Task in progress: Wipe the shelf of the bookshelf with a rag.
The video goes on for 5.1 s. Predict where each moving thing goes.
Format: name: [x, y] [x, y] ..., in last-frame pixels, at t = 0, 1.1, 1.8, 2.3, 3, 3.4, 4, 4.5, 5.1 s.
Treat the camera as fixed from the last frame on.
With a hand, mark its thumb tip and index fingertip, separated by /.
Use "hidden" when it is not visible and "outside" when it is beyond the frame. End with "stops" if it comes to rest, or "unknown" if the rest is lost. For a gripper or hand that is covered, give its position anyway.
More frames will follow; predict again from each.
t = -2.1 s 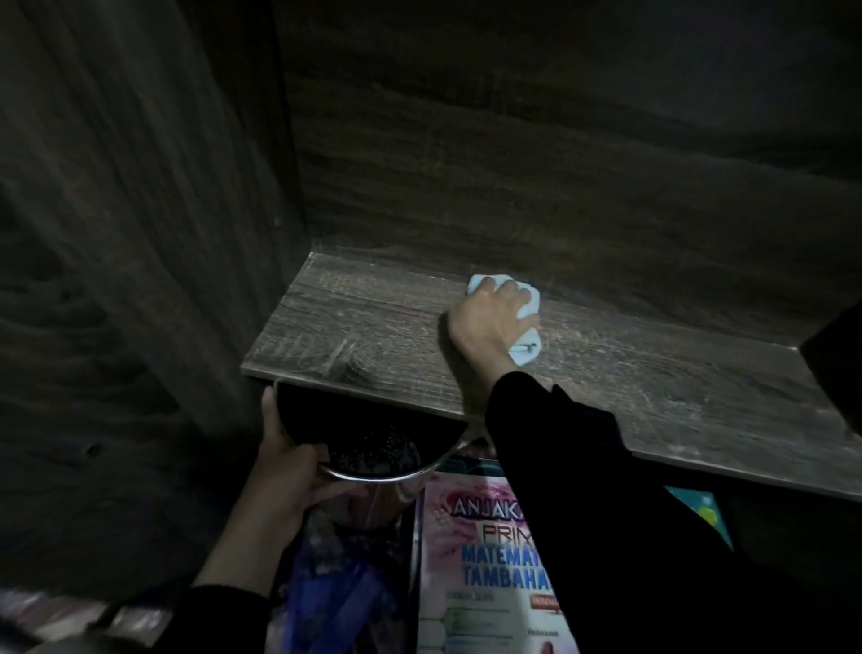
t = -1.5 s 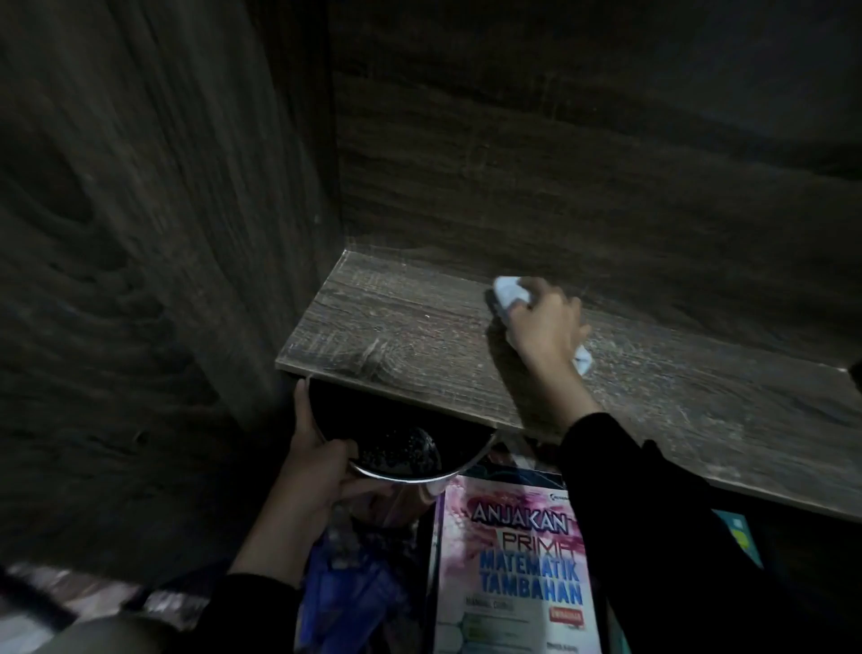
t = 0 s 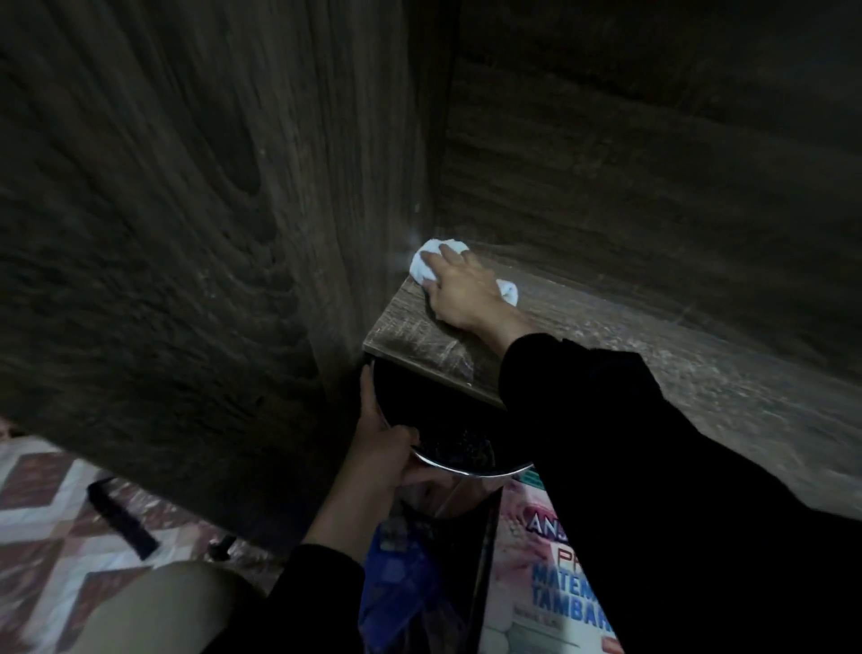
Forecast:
light blue rag: [455, 270] [458, 366] [513, 313] [417, 335] [459, 366] [768, 401] [494, 368] [729, 372] outside
round metal bin: [451, 442] [441, 450] [444, 449] [448, 457] [450, 455] [467, 452] [456, 464] [467, 458] [463, 451]
left hand: [421, 439]/[383, 357] [411, 441]/[372, 362] [415, 434]/[361, 368] [417, 437]/[371, 362] [420, 428]/[370, 364] [423, 452]/[398, 367] stops
right hand: [425, 276]/[424, 247] [444, 401]/[415, 348] [464, 315]/[483, 280] [406, 368]/[364, 337] [454, 390]/[413, 378] [779, 394]/[769, 362] [466, 405]/[468, 340] [749, 376]/[736, 332] outside

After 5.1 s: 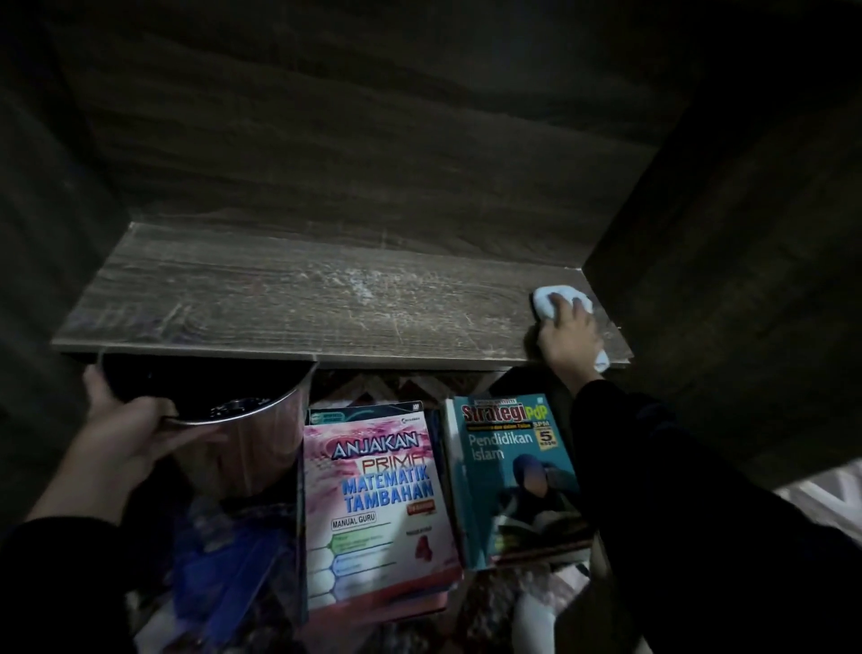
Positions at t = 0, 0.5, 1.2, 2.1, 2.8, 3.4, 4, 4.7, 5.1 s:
light blue rag: [568, 313] [363, 298] [209, 267] [225, 261] [166, 236] [144, 266] [123, 277] [113, 302] [224, 261]
round metal bin: [222, 411] [222, 410] [200, 413] [186, 413] [180, 405] [190, 396] [189, 396] [189, 397] [190, 403]
left hand: [170, 417]/[121, 364] [176, 417]/[128, 363] [150, 422]/[70, 372] [127, 429]/[46, 374] [142, 413]/[73, 353] [142, 415]/[68, 353] [140, 411]/[78, 341] [136, 413]/[70, 343] [135, 413]/[54, 363]
right hand: [547, 319]/[557, 297] [333, 312]/[342, 274] [217, 284]/[214, 241] [238, 270]/[224, 248] [143, 257]/[137, 222] [147, 270]/[104, 261] [136, 296]/[86, 265] [134, 324]/[72, 307] [230, 259]/[192, 224]

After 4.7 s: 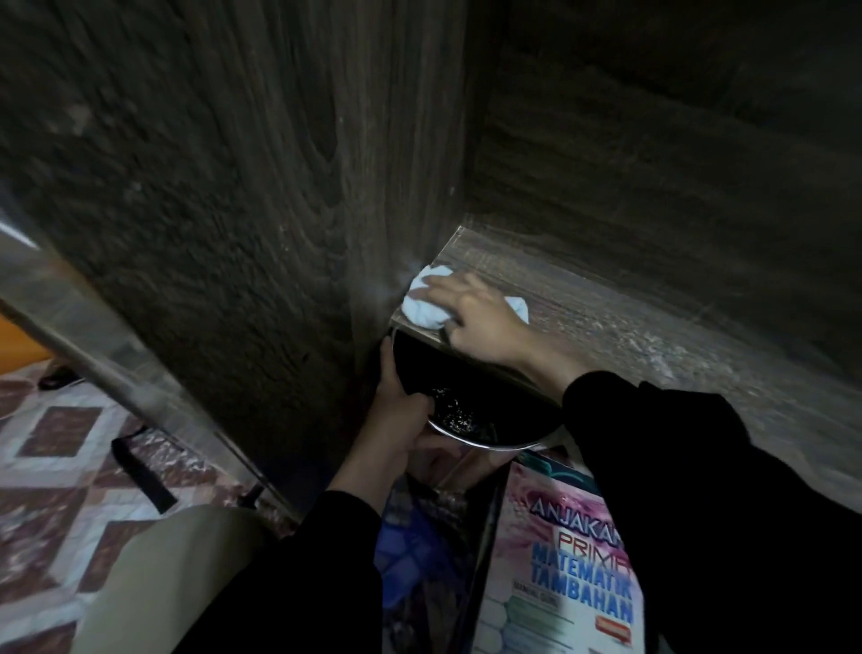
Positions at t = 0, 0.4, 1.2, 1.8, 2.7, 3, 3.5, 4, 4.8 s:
light blue rag: [442, 299] [539, 290] [442, 307] [484, 308] [524, 327] [510, 328] [722, 402] [492, 344] [706, 341]
round metal bin: [471, 411] [471, 417] [472, 417] [471, 419] [465, 420] [473, 423] [484, 430] [466, 440] [487, 423]
left hand: [430, 407]/[404, 324] [432, 408]/[388, 336] [428, 410]/[394, 334] [427, 410]/[390, 337] [434, 409]/[397, 339] [436, 413]/[411, 341] [443, 422]/[417, 344] [453, 412]/[416, 344] [451, 416]/[435, 339]
right hand: [451, 325]/[411, 293] [546, 290]/[526, 247] [453, 315]/[423, 302] [482, 290]/[452, 279] [509, 343]/[513, 310] [523, 344]/[512, 306] [691, 403]/[717, 373] [485, 381]/[476, 325] [663, 334]/[684, 322]

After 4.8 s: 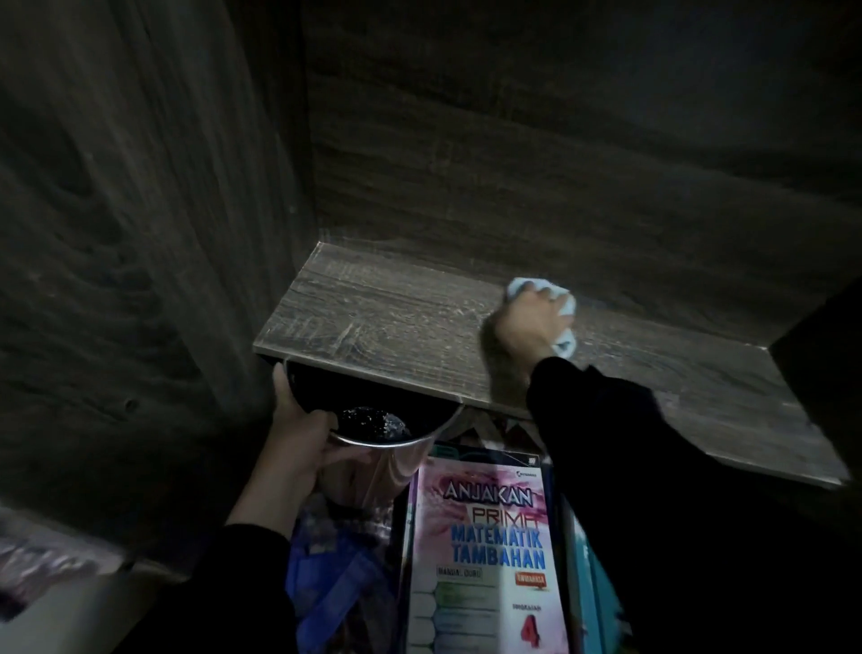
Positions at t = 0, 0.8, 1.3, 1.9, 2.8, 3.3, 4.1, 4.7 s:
light blue rag: [545, 307] [543, 313] [398, 269] [356, 261] [511, 311] [364, 337] [651, 329] [681, 332]
round metal bin: [372, 425] [368, 425] [352, 425] [345, 421] [349, 432] [361, 436] [370, 437] [370, 432]
left hand: [334, 427]/[306, 356] [329, 430]/[303, 353] [326, 432]/[284, 360] [317, 427]/[271, 360] [305, 436]/[256, 368] [330, 430]/[278, 373] [331, 437]/[313, 368] [340, 425]/[312, 361]
right hand: [512, 309]/[527, 295] [513, 308]/[529, 292] [366, 271]/[372, 252] [338, 265]/[336, 242] [505, 330]/[499, 299] [372, 362]/[350, 333] [604, 330]/[626, 321] [678, 338]/[682, 317]

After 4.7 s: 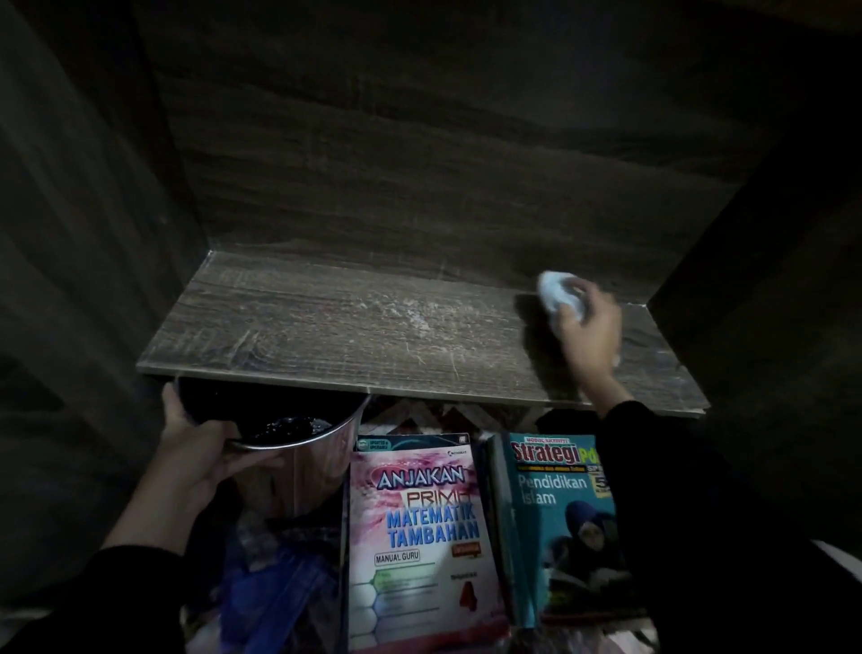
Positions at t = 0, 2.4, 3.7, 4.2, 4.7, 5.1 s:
light blue rag: [563, 299] [554, 308] [249, 352] [275, 295] [194, 339] [442, 328]
round metal bin: [279, 436] [287, 433] [267, 431] [254, 433] [251, 444] [261, 441]
left hand: [242, 434]/[208, 373] [240, 435]/[224, 374] [226, 429]/[189, 367] [215, 441]/[148, 384] [220, 422]/[157, 381] [221, 452]/[162, 393]
right hand: [560, 305]/[563, 286] [548, 301]/[556, 293] [258, 374]/[228, 341] [245, 307]/[244, 276] [188, 358]/[154, 347] [422, 331]/[431, 305]

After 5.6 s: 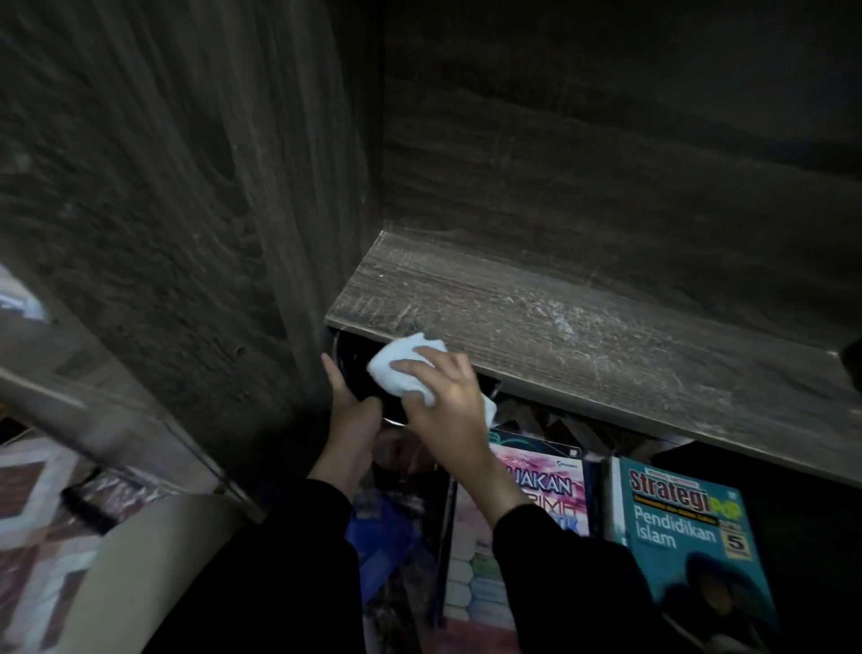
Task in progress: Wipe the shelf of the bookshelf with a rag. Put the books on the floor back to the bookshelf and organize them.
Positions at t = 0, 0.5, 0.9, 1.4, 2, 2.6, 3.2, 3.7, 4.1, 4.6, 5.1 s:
light blue rag: [415, 371] [479, 458] [470, 472] [474, 462] [573, 414] hidden outside outside hidden hidden hidden
left hand: [383, 401]/[319, 357] [380, 440]/[339, 394] [383, 446]/[334, 403] [377, 432]/[348, 403] [538, 419]/[540, 362] unknown
right hand: [416, 388]/[395, 366] [473, 440]/[467, 428] [471, 461]/[461, 439] [472, 436]/[468, 432] [575, 398]/[533, 383] unknown

